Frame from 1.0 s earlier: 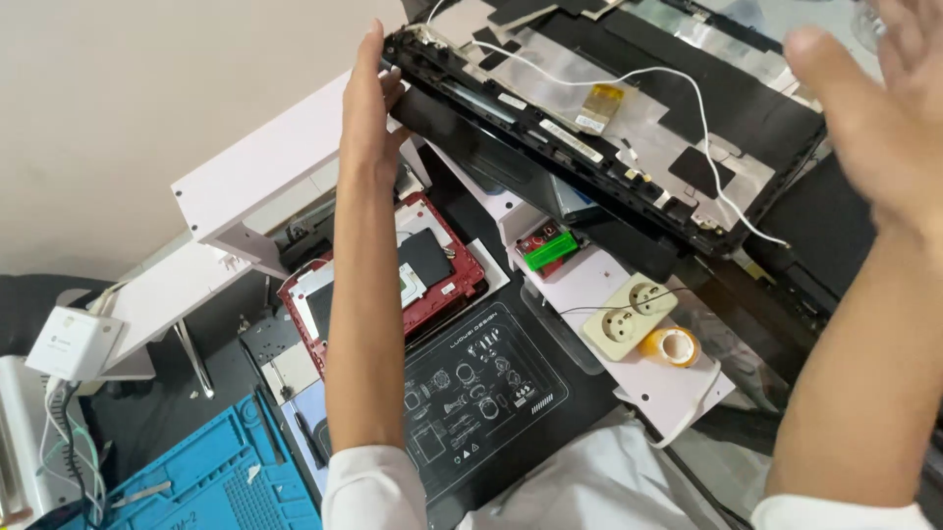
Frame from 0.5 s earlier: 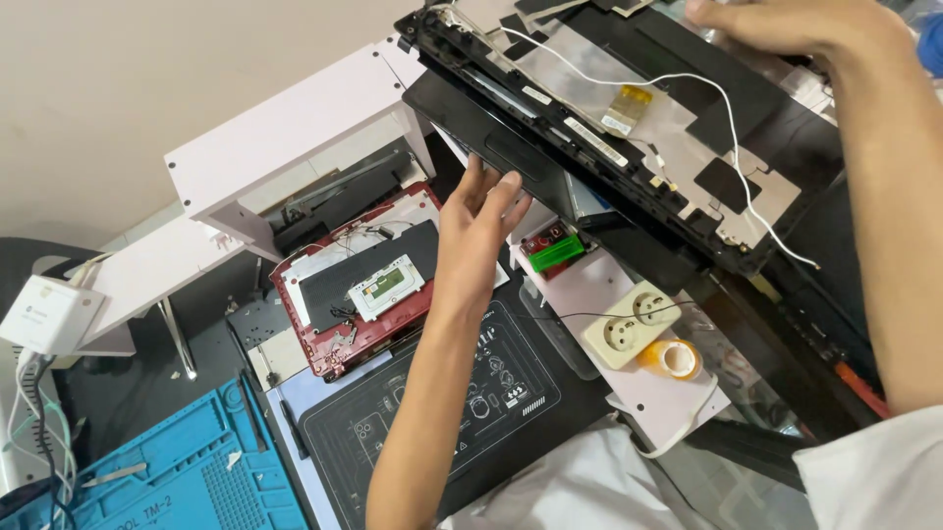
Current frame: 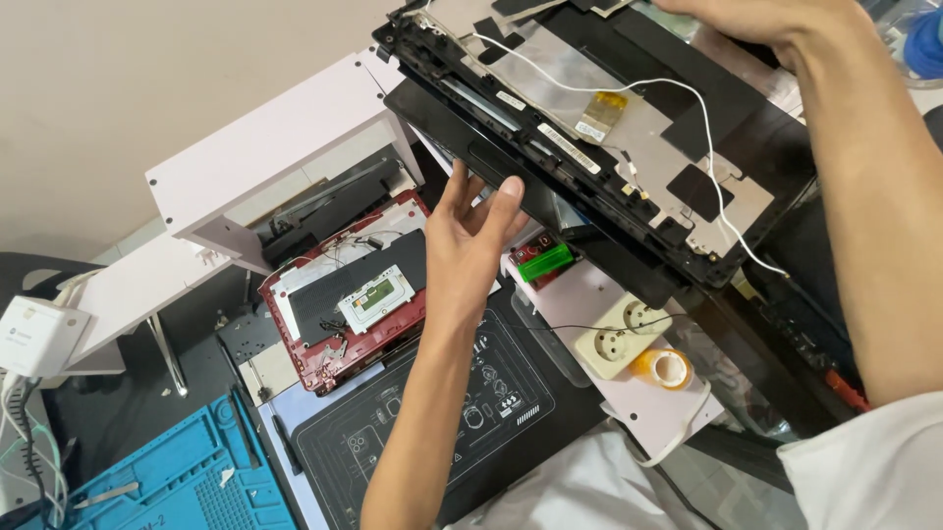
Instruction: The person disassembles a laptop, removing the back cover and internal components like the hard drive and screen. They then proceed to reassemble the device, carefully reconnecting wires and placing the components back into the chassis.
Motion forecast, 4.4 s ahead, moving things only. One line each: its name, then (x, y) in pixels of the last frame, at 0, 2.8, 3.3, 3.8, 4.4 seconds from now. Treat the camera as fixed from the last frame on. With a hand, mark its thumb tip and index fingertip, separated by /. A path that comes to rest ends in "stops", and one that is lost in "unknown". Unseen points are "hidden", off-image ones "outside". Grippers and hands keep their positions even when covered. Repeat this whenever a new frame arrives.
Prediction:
black laptop lid shell with foil and white wire: (634, 118) hidden (716, 169) hidden hidden
glossy black laptop body: (508, 177) (595, 169) (616, 176) hidden hidden
red laptop screen back cover: (361, 291) (361, 291) (361, 291) (361, 291) (376, 280)
left hand: (514, 186)/(458, 161) (571, 150)/(537, 125) (474, 204)/(461, 165) (315, 306)/(334, 322) (299, 360)/(289, 352)

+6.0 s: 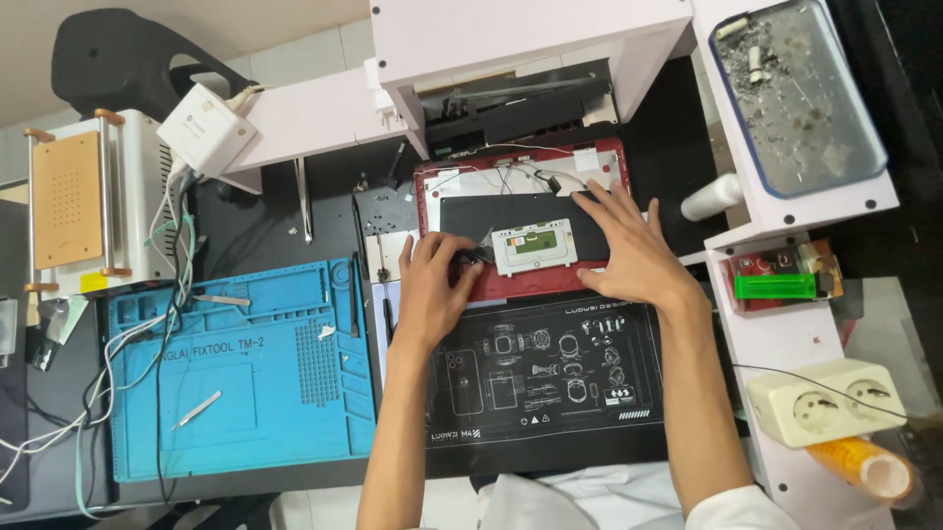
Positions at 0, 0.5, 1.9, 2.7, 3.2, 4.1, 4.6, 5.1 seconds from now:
silver touchpad module with green board: (533, 246) (529, 244) (461, 267) (376, 296) (387, 287) stops
black rectangular cover panel: (522, 219) (522, 219) (522, 219) (507, 229) (510, 230) (366, 303) (348, 274) (343, 260)
left hand: (477, 263)/(470, 243) (470, 263)/(476, 250) (407, 251)/(405, 239) (352, 313)/(348, 312) (358, 294)/(338, 280) (283, 343)/(299, 341) (304, 335)/(309, 334) (339, 277)/(364, 285)
right hand: (582, 277)/(578, 191) (544, 282)/(536, 218) (478, 296)/(470, 245) (553, 269)/(553, 185) (558, 272)/(552, 189) (490, 231)/(491, 176) (454, 231)/(454, 227) (418, 277)/(408, 264)

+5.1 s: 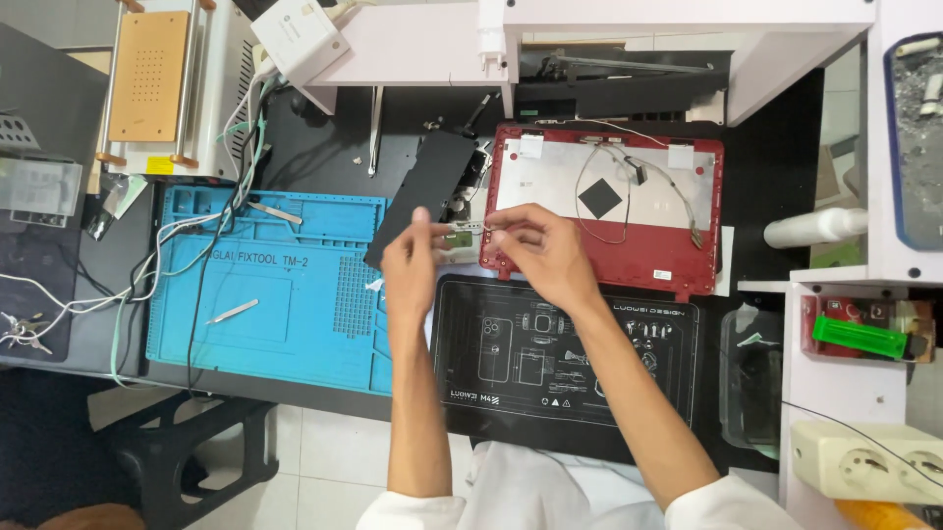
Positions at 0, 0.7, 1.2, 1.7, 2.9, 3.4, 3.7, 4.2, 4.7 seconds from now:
red laptop screen back cover: (604, 209) (604, 209) (604, 209) (604, 209) (601, 210) (600, 210) (608, 210) (601, 207) (566, 181)
left hand: (419, 215)/(437, 230) (422, 230)/(429, 235) (426, 287)/(429, 271) (499, 265)/(512, 258) (469, 340)/(471, 342) (485, 279)/(469, 252) (505, 255)/(493, 238) (510, 238)/(508, 236) (465, 241)/(469, 237)
right hand: (501, 237)/(493, 221) (596, 238)/(600, 232) (590, 248)/(599, 230) (546, 286)/(545, 259) (683, 219)/(728, 181) (690, 222)/(737, 197) (698, 224)/(737, 208) (711, 221)/(731, 210) (751, 197)/(746, 193)

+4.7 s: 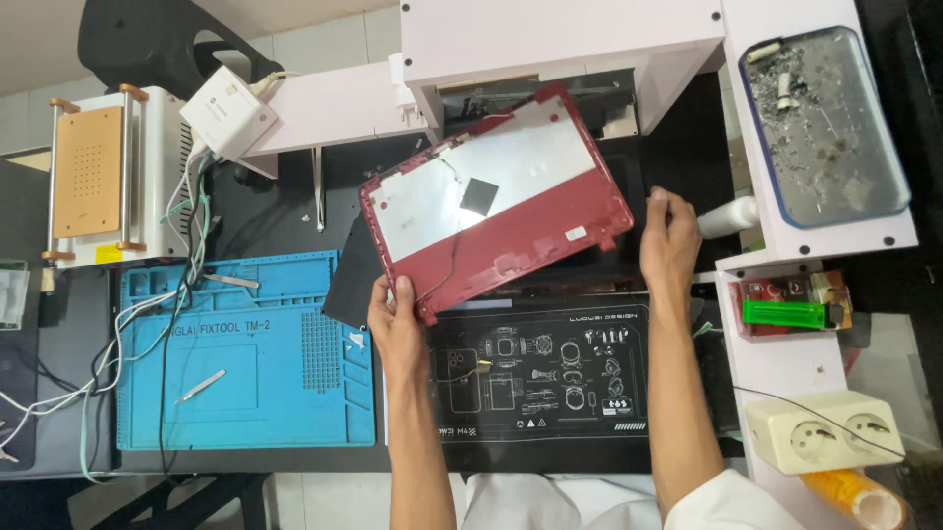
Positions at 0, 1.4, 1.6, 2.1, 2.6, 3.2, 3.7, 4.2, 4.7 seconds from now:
red laptop screen back cover: (497, 203) (433, 215) (395, 231) (264, 263) (369, 274) (527, 363) (535, 383) stops
laptop screen and bezel stacked on chassis: (611, 221) (579, 231) (559, 234) (544, 225) stops
left hand: (404, 279)/(409, 273) (367, 310)/(373, 298) (341, 332)/(347, 316) (253, 390)/(261, 377) (293, 374)/(301, 355) (431, 400)/(431, 384) (449, 410)/(443, 404) (448, 256)/(432, 245) (430, 304)/(425, 282)
right hand: (661, 194)/(659, 190) (657, 226)/(661, 215) (653, 228)/(656, 216) (645, 215)/(650, 204) (638, 196)/(651, 186) (645, 235)/(659, 209) (635, 243)/(658, 211) (629, 219)/(658, 195) (626, 213)/(653, 190)

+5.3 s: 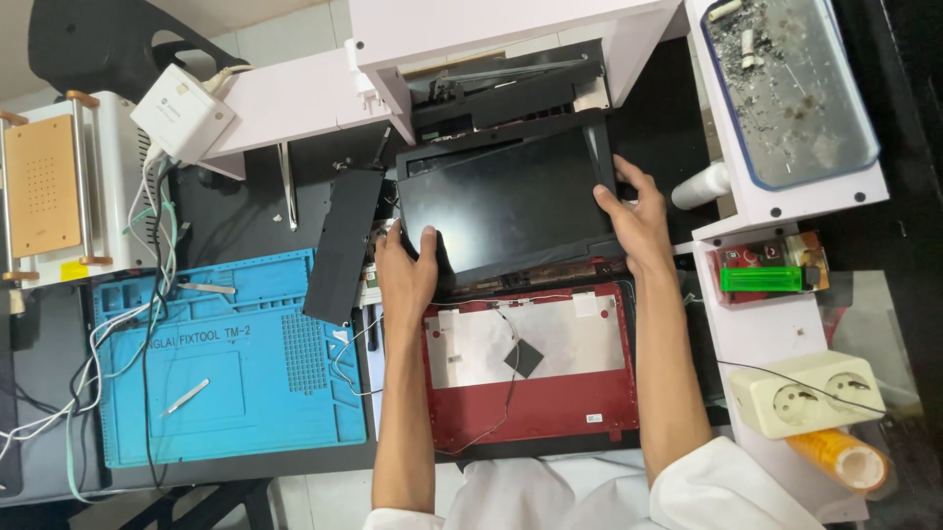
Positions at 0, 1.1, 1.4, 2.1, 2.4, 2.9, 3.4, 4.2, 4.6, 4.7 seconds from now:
black rectangular cover panel: (343, 244) (343, 244) (343, 244) (343, 244) (343, 244) (343, 244) (343, 244) (234, 299) (259, 276) (242, 281)
laptop screen and bezel stacked on chassis: (510, 202) (494, 232) (448, 259) (348, 295) (279, 328) (215, 393) (222, 398) (222, 390) stops
left hand: (428, 230)/(396, 222) (390, 263)/(376, 247) (349, 303)/(334, 287) (261, 368)/(248, 356) (222, 427)/(211, 418) (212, 497)/(212, 479) (222, 489)/(218, 478) (268, 413)/(268, 395) (320, 350)/(303, 335) (322, 347)/(302, 332)
right hand: (598, 192)/(612, 160) (588, 226)/(598, 182) (545, 243)/(552, 194) (425, 256)/(422, 200) (321, 260)/(307, 211) (209, 316)/(178, 286) (226, 319)/(197, 292) (279, 212)/(273, 185) (297, 181)/(298, 162) (294, 181)/(294, 160)

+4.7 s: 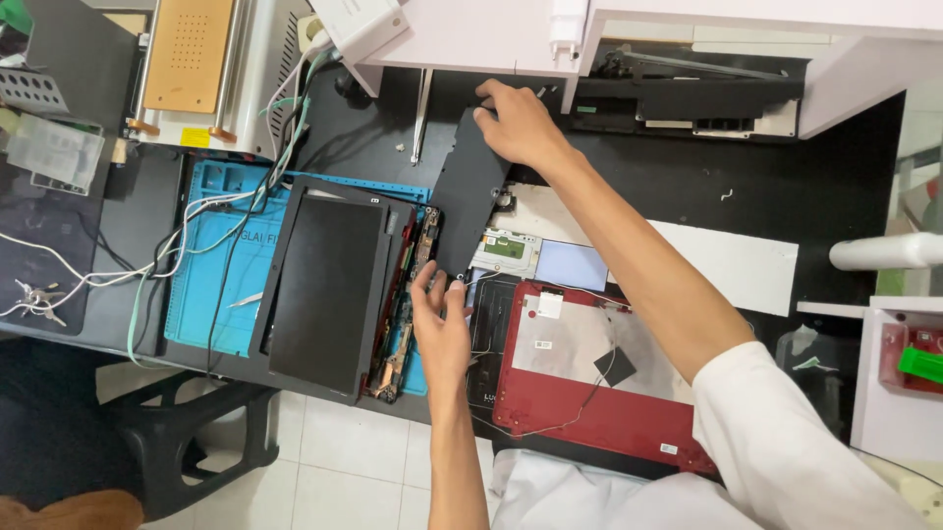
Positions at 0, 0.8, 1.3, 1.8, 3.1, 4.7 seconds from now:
black rectangular cover panel: (469, 191) (466, 197) (462, 191) (332, 268) (380, 273) (380, 273)
red laptop screen back cover: (611, 374) (611, 374) (611, 374) (611, 374) (609, 375) (696, 353)
left hand: (454, 286)/(432, 265) (435, 296)/(425, 282) (430, 317)/(418, 298) (322, 381)/(302, 371) (543, 317)/(530, 301) (704, 311)/(696, 275)
right hand: (480, 113)/(483, 92) (480, 112)/(487, 87) (482, 110)/(478, 80) (351, 185)/(351, 167) (695, 332)/(689, 306) (859, 370)/(882, 347)

